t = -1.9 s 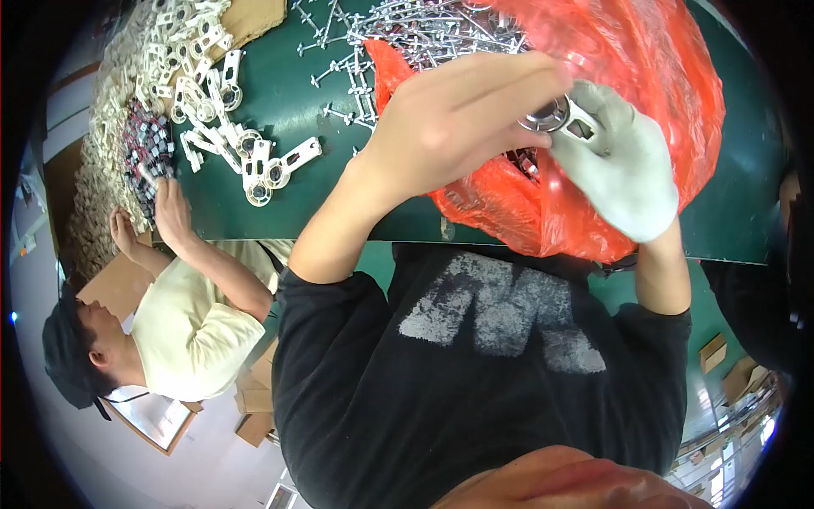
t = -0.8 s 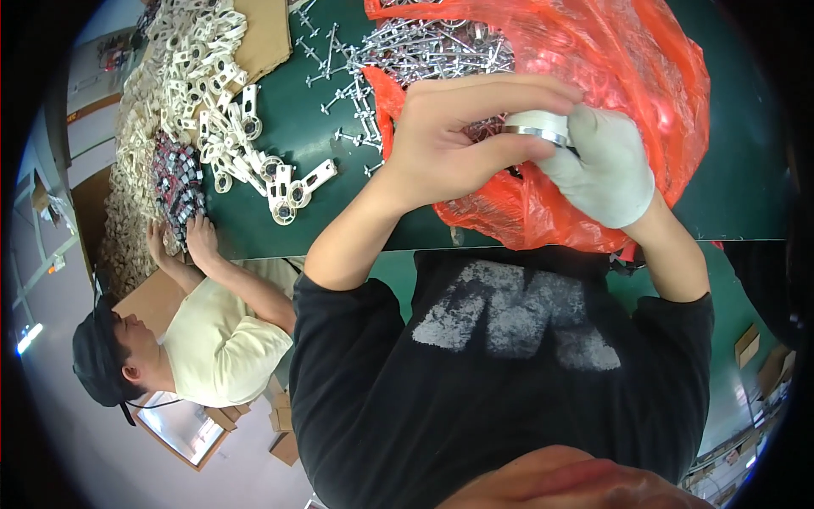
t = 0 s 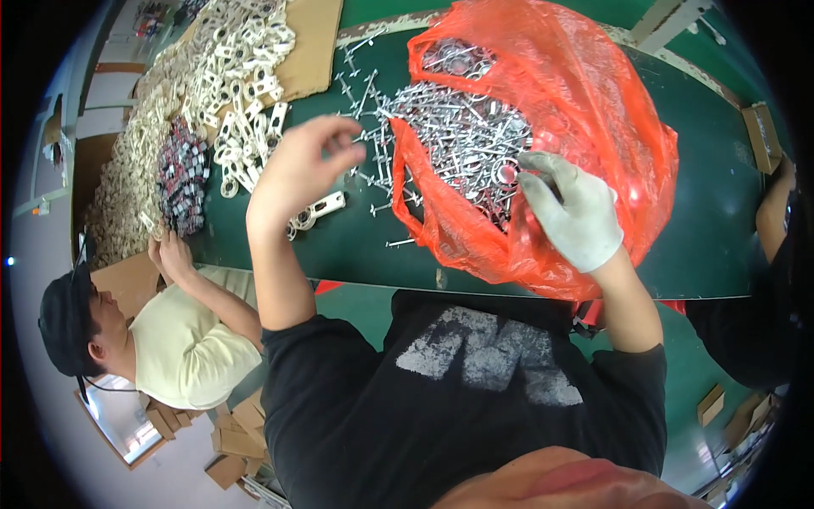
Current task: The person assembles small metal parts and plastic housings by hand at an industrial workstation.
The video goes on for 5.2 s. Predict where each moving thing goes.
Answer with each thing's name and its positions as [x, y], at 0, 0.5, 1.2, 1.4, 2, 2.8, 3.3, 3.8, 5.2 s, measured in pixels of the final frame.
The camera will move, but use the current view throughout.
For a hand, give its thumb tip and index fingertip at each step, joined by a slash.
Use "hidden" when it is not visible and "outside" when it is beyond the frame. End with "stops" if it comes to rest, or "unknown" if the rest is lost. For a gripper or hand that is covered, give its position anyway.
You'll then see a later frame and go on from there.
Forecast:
white plastic fan housing: [318, 210] [361, 177] [540, 180] [580, 131] [570, 169] [542, 192] [543, 204] [530, 206] hidden
round chrome fan cover: hidden hidden hidden hidden [490, 165] [525, 183] [523, 205] [523, 216] hidden
white plastic fan housing: [288, 214] [288, 214] [288, 214] [288, 214] [288, 214] [288, 214] [288, 214] [288, 214] [293, 188]
left hand: [355, 157]/[355, 130] [362, 174]/[376, 156] [511, 171]/[541, 185] [503, 176]/[513, 148] [499, 185]/[485, 135] [525, 207]/[529, 156] [523, 217]/[527, 171] [529, 224]/[541, 182] [303, 211]/[285, 193]
right hand: [525, 180]/[526, 163] [530, 189]/[526, 171] [551, 184]/[533, 137] [615, 160]/[558, 109] [558, 190]/[552, 149] [531, 195]/[537, 177] [533, 224]/[532, 192] [509, 228]/[511, 202] [534, 194]/[528, 163]

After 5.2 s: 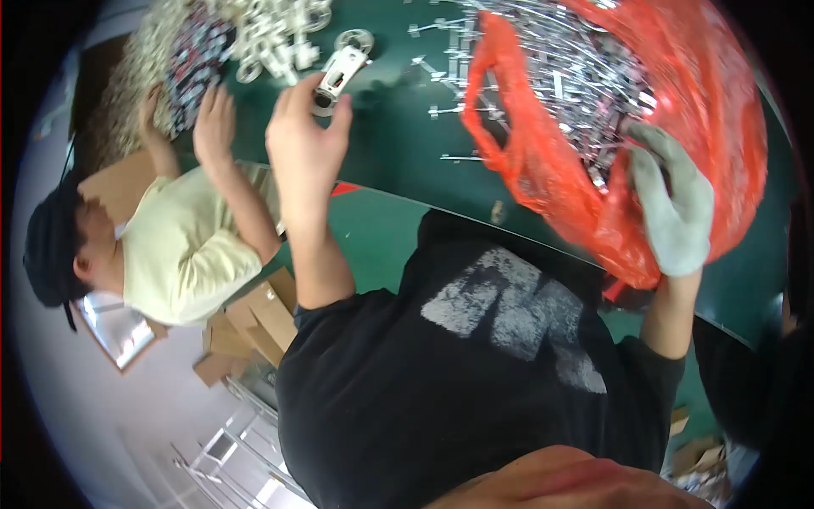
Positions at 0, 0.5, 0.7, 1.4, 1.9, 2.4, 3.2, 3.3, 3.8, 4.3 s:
white plastic fan housing: [341, 70] [748, 133] [743, 132] [700, 134] [664, 155] [647, 158] [656, 156] [657, 156] [660, 162] [655, 140]
round chrome fan cover: hidden hidden hidden [653, 68] [650, 126] [633, 136] [638, 127] [639, 129] [647, 179] [642, 141]
left hand: [347, 99]/[328, 74] [636, 97]/[640, 65] [649, 121]/[649, 92] [653, 73]/[668, 54] [652, 115]/[670, 95] [642, 117]/[613, 99] [627, 159]/[650, 104] [628, 165]/[649, 107] [641, 226]/[691, 153] [644, 158]/[665, 133]
right hand: [635, 162]/[637, 127] [721, 129]/[736, 119] [718, 134]/[731, 126] [675, 142]/[689, 122] [640, 163]/[648, 134] [624, 172]/[628, 145] [640, 175]/[636, 154] [640, 176]/[637, 153] [630, 181]/[627, 154] [628, 153]/[632, 118]

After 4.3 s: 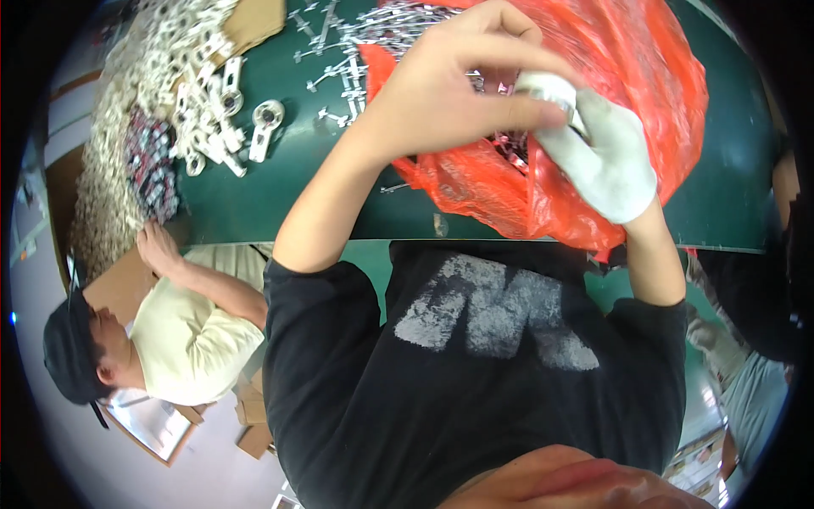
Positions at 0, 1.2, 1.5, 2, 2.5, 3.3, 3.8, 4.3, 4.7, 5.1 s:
white plastic fan housing: [265, 129] [553, 32] [569, 54] [566, 59] [570, 60] [556, 104] [550, 111] [539, 100] hidden hidden
round chrome fan cover: hidden hidden hidden hidden hidden [532, 85] [527, 94] [530, 113] hidden hidden
left hand: [547, 121]/[562, 85] [564, 34]/[525, 10] outside outside outside [530, 114]/[540, 54] [521, 118]/[532, 55] [537, 120]/[553, 74] outside [242, 84]/[224, 78]
right hand: [537, 122]/[532, 84] [540, 53]/[551, 4] [550, 61]/[557, 29] [547, 76]/[551, 40] [550, 80]/[551, 38] [542, 116]/[546, 99] [532, 131]/[533, 120] [512, 123]/[505, 91] [540, 81]/[537, 43] [532, 94]/[528, 63]

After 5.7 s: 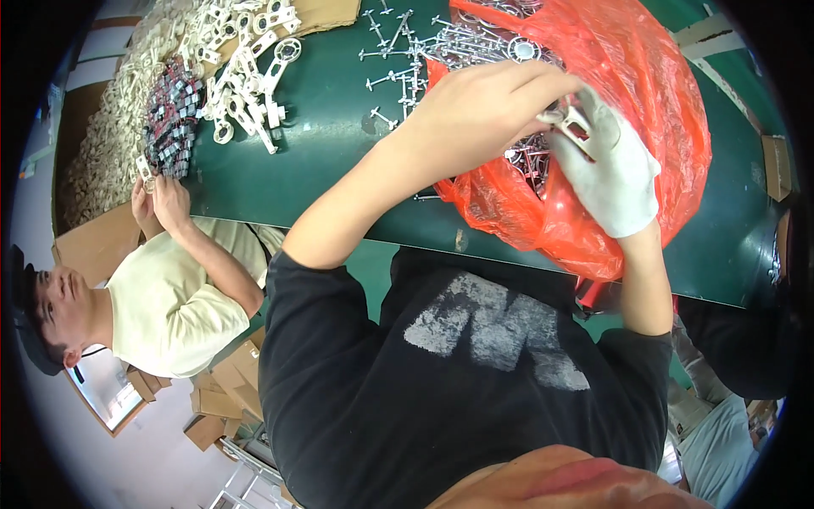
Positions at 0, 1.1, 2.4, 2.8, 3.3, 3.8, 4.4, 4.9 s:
white plastic fan housing: [566, 122] [581, 130] [580, 160] [571, 146] hidden hidden hidden hidden
round chrome fan cover: [523, 50] [559, 107] [568, 161] [562, 153] hidden hidden hidden hidden
white plastic fan housing: [280, 65] [280, 65] [280, 65] [280, 65] [280, 65] [295, 66] [402, 41] [621, 83]
left hand: [546, 123]/[577, 86] [567, 143]/[577, 77] [567, 186]/[603, 133] [577, 159]/[590, 131] outside [290, 61]/[274, 63] [404, 49]/[396, 25] [542, 54]/[547, 38]
right hand: [558, 135]/[573, 81] [566, 149]/[567, 110] [552, 172]/[545, 174] [545, 165]/[551, 141] [560, 137]/[561, 107] [557, 141]/[556, 113] [548, 143]/[555, 100] [613, 104]/[611, 83]

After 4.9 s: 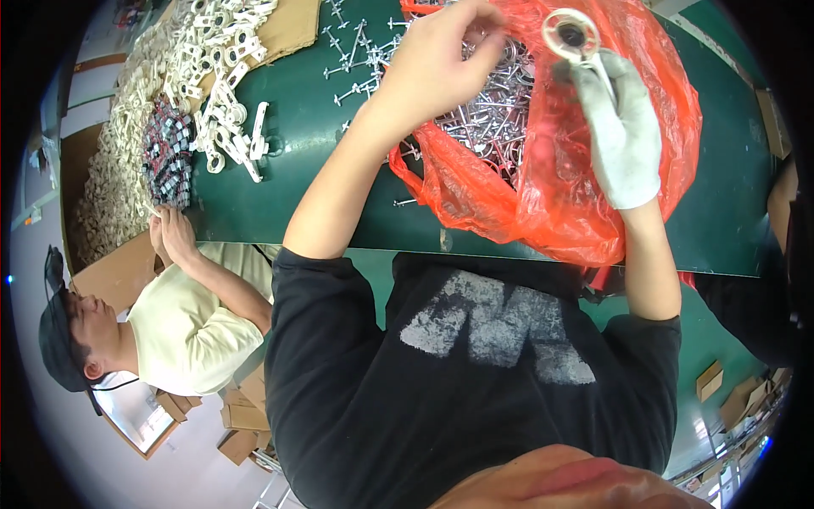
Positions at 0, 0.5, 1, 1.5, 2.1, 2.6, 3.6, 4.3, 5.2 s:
white plastic fan housing: [581, 53] [582, 62] [557, 105] [547, 110] [552, 113] [548, 132] hidden hidden hidden
round chrome fan cover: hidden [492, 33] [533, 88] [523, 96] [527, 108] [541, 140] hidden hidden hidden
white plastic fan housing: [259, 129] [259, 129] [259, 129] [259, 129] [259, 129] [259, 129] [259, 127] [559, 77] [549, 99]
left hand: [499, 39]/[501, 21] [495, 29]/[494, 14] [529, 86]/[540, 55] [526, 130]/[517, 68] [514, 123]/[542, 72] [559, 162]/[575, 111] [274, 137]/[244, 132] [519, 74]/[545, 17] [523, 61]/[527, 38]
right hand: [580, 77]/[576, 55] [574, 75]/[579, 60] [535, 124]/[537, 114] [530, 135]/[525, 115] [538, 136]/[535, 113] [526, 151]/[522, 124] [526, 136]/[523, 110] [543, 90]/[564, 53] [534, 110]/[546, 72]

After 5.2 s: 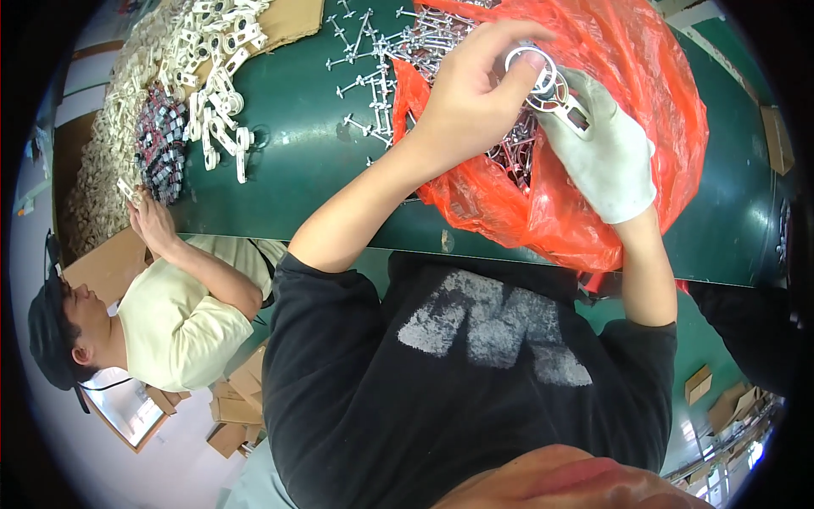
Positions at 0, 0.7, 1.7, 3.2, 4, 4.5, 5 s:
white plastic fan housing: [560, 102] [564, 106] [570, 133] hidden hidden hidden hidden
round chrome fan cover: [530, 70] [545, 92] [555, 126] hidden hidden hidden hidden
white plastic fan housing: hidden hidden hidden hidden [429, 53] [509, 63] [520, 59]
bunch of white fan housings: hidden hidden hidden [215, 129] [282, 102] stops
left hand: [536, 62]/[541, 38] [539, 122]/[554, 66] [522, 133]/[568, 106] [231, 60]/[202, 60] [394, 60]/[400, 20] [496, 62]/[517, 41] [536, 85]/[501, 37]
right hand: [543, 111]/[557, 74] [550, 119]/[559, 72] [531, 146]/[534, 155] [538, 141]/[530, 118] [553, 134]/[542, 97] [563, 96]/[555, 80] [555, 100]/[553, 79]

